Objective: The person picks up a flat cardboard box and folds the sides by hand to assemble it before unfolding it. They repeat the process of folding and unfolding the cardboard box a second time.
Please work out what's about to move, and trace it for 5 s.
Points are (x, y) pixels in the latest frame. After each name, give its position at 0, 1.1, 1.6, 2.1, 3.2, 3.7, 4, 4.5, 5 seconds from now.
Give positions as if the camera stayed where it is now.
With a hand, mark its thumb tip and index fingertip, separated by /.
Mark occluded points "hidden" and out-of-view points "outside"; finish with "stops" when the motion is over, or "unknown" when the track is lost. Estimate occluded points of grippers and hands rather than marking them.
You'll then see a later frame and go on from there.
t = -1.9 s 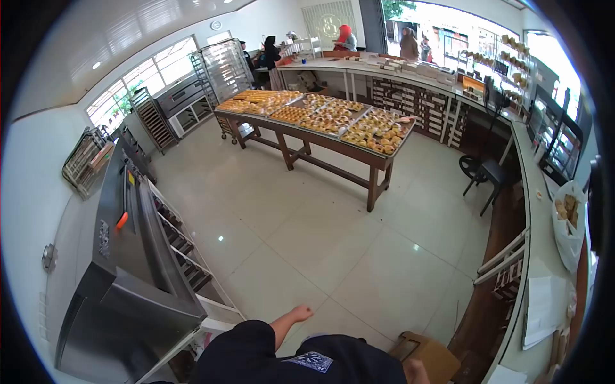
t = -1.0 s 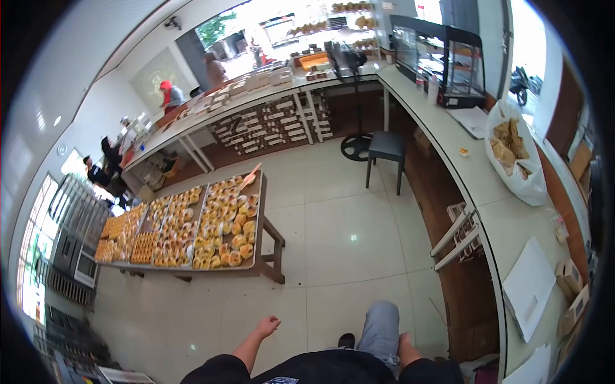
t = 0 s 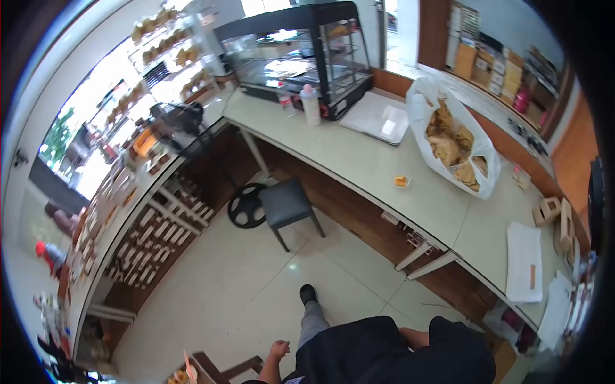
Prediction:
cream and maroon cardboard pastry box: (377, 117) (377, 117) (369, 119) (350, 124) (268, 139) (271, 144) (274, 139) (278, 139) (284, 145)
left hand: (288, 342)/(288, 345) (249, 239)/(249, 246) (250, 212)/(249, 218) (238, 183)/(236, 187) (258, 122)/(262, 115) (258, 121)/(260, 118) (261, 117)/(261, 119) stops
right hand: (394, 334)/(399, 331) (353, 135)/(357, 125) (348, 129)/(348, 128) (336, 114)/(337, 114) (271, 114)/(272, 121) (268, 118)/(269, 123) (264, 116)/(266, 115) stops

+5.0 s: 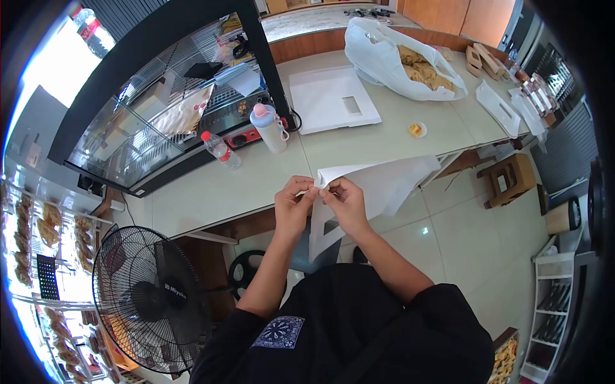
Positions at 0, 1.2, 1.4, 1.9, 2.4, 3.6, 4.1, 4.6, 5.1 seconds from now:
cream and maroon cardboard pastry box: (365, 197) (351, 198) (352, 187) (347, 199) (341, 197) (344, 193) (347, 194) (350, 207) (321, 195)
left hand: (315, 189)/(316, 188) (314, 190)/(314, 182) (314, 188)/(315, 188) (303, 187)/(302, 185) (303, 191)/(306, 190) (311, 200)/(316, 197) (306, 199)/(301, 196) (302, 201)/(301, 194) (317, 216)/(302, 192)
right hand: (323, 191)/(322, 188) (321, 195)/(320, 192) (312, 204)/(317, 202) (320, 191)/(313, 191) (316, 197)/(313, 195) (319, 195)/(312, 187) (310, 198)/(308, 199) (311, 189)/(310, 185) (306, 192)/(302, 192)

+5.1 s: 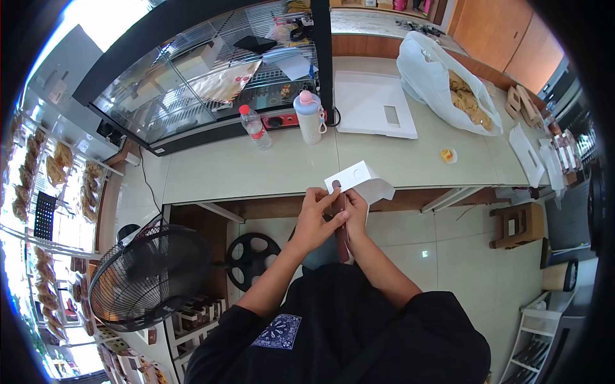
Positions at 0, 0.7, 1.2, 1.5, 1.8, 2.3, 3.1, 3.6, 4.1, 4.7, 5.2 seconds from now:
cream and maroon cardboard pastry box: (356, 197) (335, 199) (335, 211) (334, 213) (348, 208) (344, 189) (362, 186) (367, 192) (374, 205) (365, 206) (351, 204)
left hand: (346, 217)/(337, 190) (311, 201)/(307, 201) (316, 206)/(314, 205) (310, 194)/(310, 192) (312, 190)/(314, 189) (314, 194)/(318, 190) (317, 197)/(314, 182) (320, 196)/(317, 185) (315, 187)/(317, 184) (338, 194)/(325, 168) (313, 201)/(314, 185)
right hand: (339, 191)/(335, 190) (307, 217)/(310, 224) (316, 204)/(310, 208) (319, 200)/(311, 197) (323, 197)/(317, 194) (328, 190)/(321, 191) (325, 188)/(321, 185) (326, 187)/(322, 188) (320, 190)/(318, 193) (323, 217)/(329, 212) (392, 167)/(377, 169)

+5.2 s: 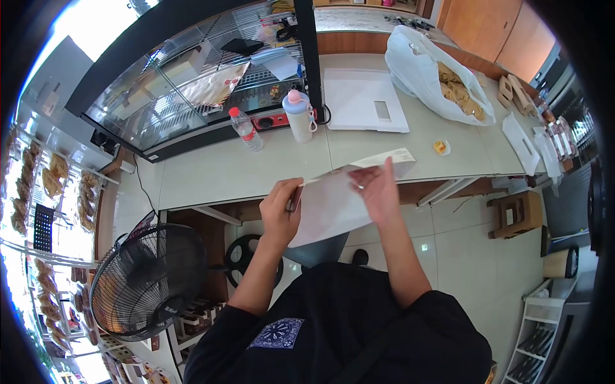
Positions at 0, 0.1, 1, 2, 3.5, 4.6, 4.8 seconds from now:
cream and maroon cardboard pastry box: (341, 200) (345, 204) (350, 205) (349, 194) (351, 189) (362, 207) (366, 197)
left hand: (303, 199)/(303, 182) (307, 194)/(309, 179) (308, 186)/(308, 182) (320, 193)/(322, 187) (322, 204)/(315, 185) (310, 192)/(312, 189) (310, 195)/(313, 192)
right hand: (381, 161)/(366, 164) (351, 175)/(338, 182) (319, 192)/(319, 187) (327, 188)/(324, 180) (333, 187)/(330, 181) (335, 197)/(330, 181) (317, 195)/(319, 185)

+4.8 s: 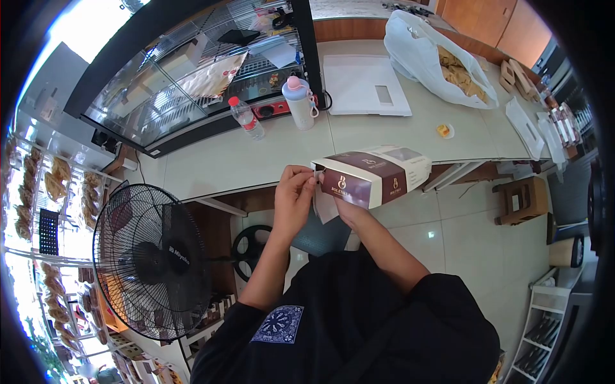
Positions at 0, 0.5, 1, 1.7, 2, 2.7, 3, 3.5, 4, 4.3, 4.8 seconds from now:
cream and maroon cardboard pastry box: (370, 179) (358, 181) (350, 168) (358, 186) (352, 171) (359, 184) (353, 179) (360, 193) (385, 183) (361, 174) (340, 186)
left hand: (313, 178)/(315, 175) (308, 177)/(308, 172) (313, 192)/(315, 165) (298, 176)/(299, 179) (300, 174)/(303, 178) (304, 172)/(304, 176) (313, 178)/(313, 172) (302, 176)/(303, 171) (315, 193)/(311, 193) (288, 184)/(291, 188) (277, 186)/(278, 177)
right hand: (320, 179)/(321, 168) (341, 169)/(328, 160) (331, 163)/(326, 154) (300, 196)/(300, 192) (313, 181)/(309, 182) (312, 180)/(310, 183) (315, 176)/(314, 179) (311, 178)/(312, 181) (316, 170)/(323, 170) (353, 168)/(348, 168) (412, 173)/(394, 156)

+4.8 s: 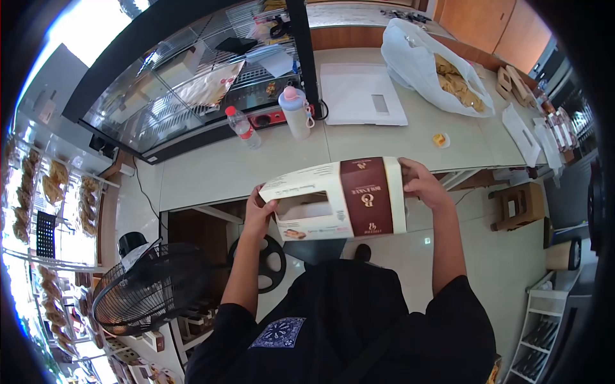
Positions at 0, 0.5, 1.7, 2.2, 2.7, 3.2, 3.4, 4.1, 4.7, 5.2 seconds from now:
cream and maroon cardboard pastry box: (334, 199) (339, 205) (346, 242) (342, 221) (338, 217) (326, 215) (323, 214) (345, 227) (401, 186) (408, 148)
left hand: (273, 198)/(273, 189) (257, 195)/(281, 189) (305, 232)/(302, 233) (296, 216)/(293, 205) (293, 213)/(288, 195) (282, 214)/(275, 193) (279, 213)/(272, 194) (320, 221)/(323, 207) (399, 178)/(394, 176) (392, 149)/(374, 133)
right hand: (406, 186)/(389, 169) (403, 166)/(401, 158) (391, 223)/(390, 228) (387, 211)/(393, 201) (388, 208)/(395, 194) (379, 207)/(385, 192) (375, 205)/(381, 190) (385, 202)/(386, 198) (433, 166)/(431, 167) (445, 160)/(441, 164)

